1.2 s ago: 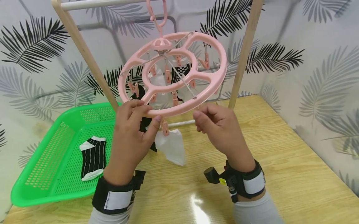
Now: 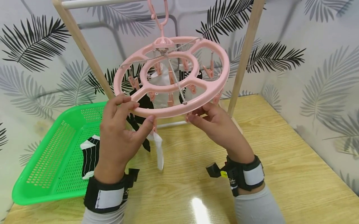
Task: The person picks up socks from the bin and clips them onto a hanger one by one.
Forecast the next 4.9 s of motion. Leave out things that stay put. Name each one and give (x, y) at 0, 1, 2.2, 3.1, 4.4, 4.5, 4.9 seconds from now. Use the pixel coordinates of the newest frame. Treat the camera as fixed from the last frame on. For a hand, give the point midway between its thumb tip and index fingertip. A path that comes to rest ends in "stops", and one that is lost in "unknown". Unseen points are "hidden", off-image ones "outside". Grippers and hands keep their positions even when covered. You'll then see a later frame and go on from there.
pink round clip hanger: (171, 76) (163, 75) (174, 72) stops
black pinstriped sock with white cuff: (90, 157) (90, 157) (90, 157) (100, 163) (119, 129) (123, 132) (152, 142)
left hand: (150, 112) (147, 112) (111, 122) (105, 141) (111, 120) (112, 123) (135, 130)
right hand: (188, 114) (184, 123) (186, 123) (186, 123) stops

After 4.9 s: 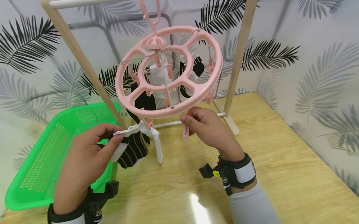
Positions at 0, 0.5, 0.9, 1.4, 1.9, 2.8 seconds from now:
black pinstriped sock with white cuff: (130, 147) (166, 154) (176, 157) (179, 154) (182, 151) (180, 147)
left hand: (130, 131) (166, 139) (176, 141) (178, 137) (179, 134) (176, 132)

